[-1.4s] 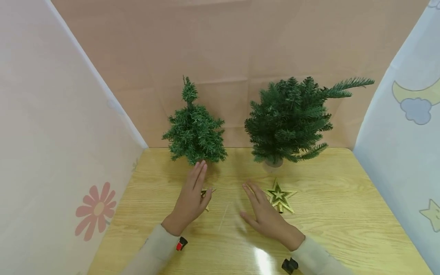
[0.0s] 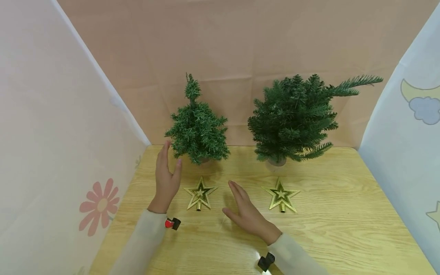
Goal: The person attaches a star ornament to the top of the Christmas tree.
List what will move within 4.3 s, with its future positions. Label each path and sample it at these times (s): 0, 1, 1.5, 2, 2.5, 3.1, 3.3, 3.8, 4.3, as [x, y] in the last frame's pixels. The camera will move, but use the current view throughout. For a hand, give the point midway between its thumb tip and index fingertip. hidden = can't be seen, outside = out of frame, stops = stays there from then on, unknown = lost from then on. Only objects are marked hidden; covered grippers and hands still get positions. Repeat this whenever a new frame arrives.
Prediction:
gold star tree topper: [201, 195] [201, 195] [201, 195] [201, 195] [201, 195] [206, 193] [207, 192] [206, 193] [210, 200]
right hand: [230, 198] [213, 196] [208, 199] [210, 200] [212, 199] [217, 199] [217, 199] [217, 200] [221, 205]

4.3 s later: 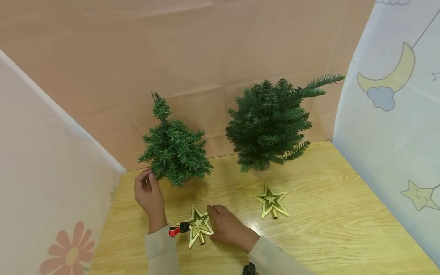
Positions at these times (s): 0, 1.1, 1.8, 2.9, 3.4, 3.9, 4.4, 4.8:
gold star tree topper: [198, 224] [215, 225] [211, 226] [210, 225] [212, 217] [214, 203] [212, 198] [206, 193]
right hand: [211, 224] [223, 231] [222, 230] [224, 230] [225, 221] [227, 207] [225, 201] [220, 195]

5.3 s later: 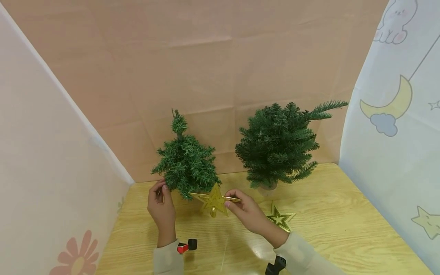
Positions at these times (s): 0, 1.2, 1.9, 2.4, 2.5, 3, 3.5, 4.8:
gold star tree topper: [214, 200] [209, 187] [203, 173] [201, 167] [202, 164] [201, 155] [200, 144] [192, 116]
right hand: [228, 204] [223, 189] [218, 175] [218, 167] [218, 165] [216, 155] [215, 144] [207, 116]

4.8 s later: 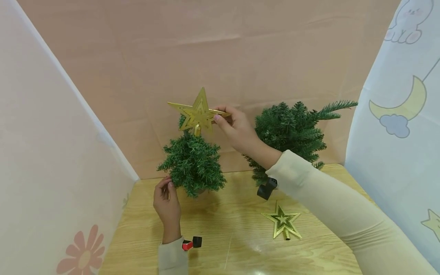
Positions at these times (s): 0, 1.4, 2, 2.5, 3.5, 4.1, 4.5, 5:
gold star tree topper: [199, 114] [193, 113] [191, 104] [188, 98] [187, 91] [185, 92] stops
right hand: [214, 113] [207, 109] [206, 101] [204, 95] [202, 87] [199, 89] stops

